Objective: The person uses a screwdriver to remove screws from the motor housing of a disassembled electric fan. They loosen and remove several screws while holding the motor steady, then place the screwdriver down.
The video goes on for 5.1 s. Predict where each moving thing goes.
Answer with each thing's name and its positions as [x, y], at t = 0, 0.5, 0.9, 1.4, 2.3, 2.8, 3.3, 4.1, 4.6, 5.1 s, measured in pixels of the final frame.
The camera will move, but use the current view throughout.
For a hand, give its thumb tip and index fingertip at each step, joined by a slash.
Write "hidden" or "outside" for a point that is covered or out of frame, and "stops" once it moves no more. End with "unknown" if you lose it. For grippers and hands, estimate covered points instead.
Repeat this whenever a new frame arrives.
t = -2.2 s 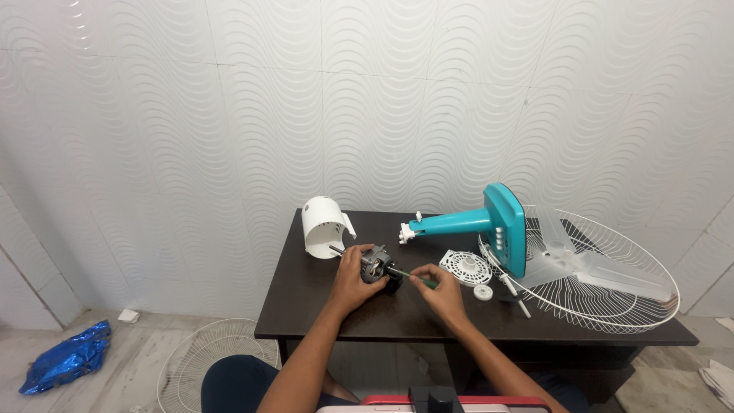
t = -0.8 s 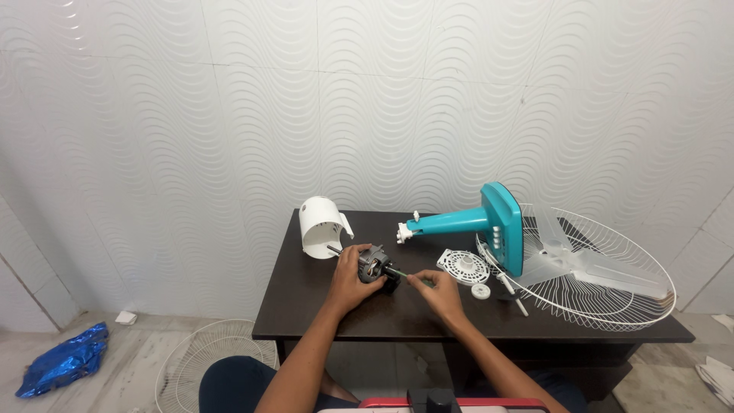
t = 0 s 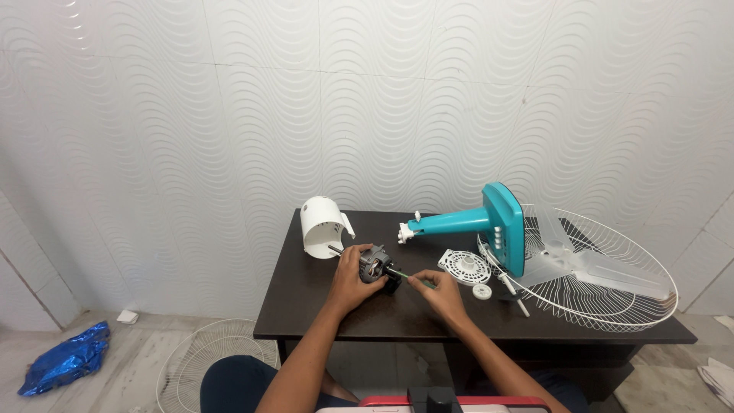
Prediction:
green-handled screwdriver: [413, 279] [411, 277] [409, 276] [409, 280] [419, 276] [418, 275] [415, 277] [424, 270] [399, 266] [404, 265]
right hand: [411, 280]/[412, 281] [409, 281]/[412, 275] [410, 276]/[413, 274] [411, 277]/[412, 284] [415, 280]/[418, 273] [415, 278]/[417, 273] [410, 280]/[413, 274] [415, 269]/[417, 267] [387, 269]/[392, 267] [393, 267]/[396, 268]

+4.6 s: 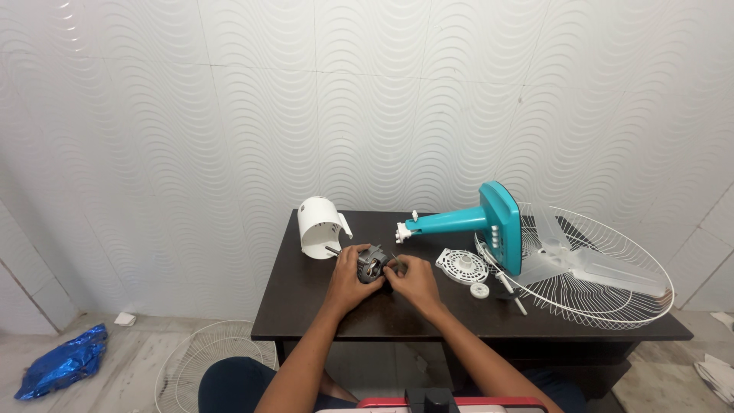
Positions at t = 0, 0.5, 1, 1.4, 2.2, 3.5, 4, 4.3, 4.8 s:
green-handled screwdriver: [398, 265] [403, 264] [402, 269] [415, 253] [427, 254] [418, 279] [413, 284] [422, 276] [415, 282]
black plastic gearbox: [388, 281] [388, 281] [388, 281] [388, 281] [388, 281] [388, 281] [394, 278] [400, 284] [401, 294]
right hand: [386, 269]/[391, 266] [392, 267]/[395, 267] [385, 270]/[394, 265] [399, 261]/[401, 259] [412, 266]/[416, 264] [405, 276]/[406, 275] [399, 281]/[401, 277] [412, 270]/[412, 272] [410, 279]/[409, 273]

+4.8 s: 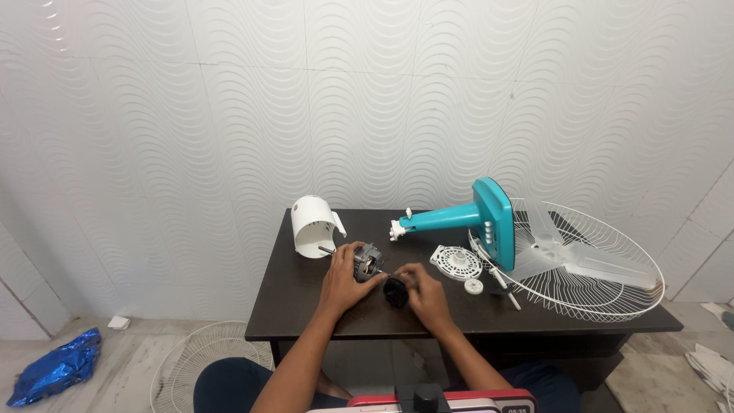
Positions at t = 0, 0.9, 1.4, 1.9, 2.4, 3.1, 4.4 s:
green-handled screwdriver: [409, 280] [447, 294] [440, 268] [452, 301] [484, 293] [465, 292] [471, 291]
black plastic gearbox: [395, 291] [431, 280] [434, 276] [446, 292] [462, 295] [458, 293] [465, 294]
right hand: [404, 277]/[403, 270] [450, 296]/[448, 284] [439, 269]/[440, 263] [451, 304]/[448, 293] [484, 297]/[476, 286] [460, 297]/[468, 291] [459, 289]/[465, 274]

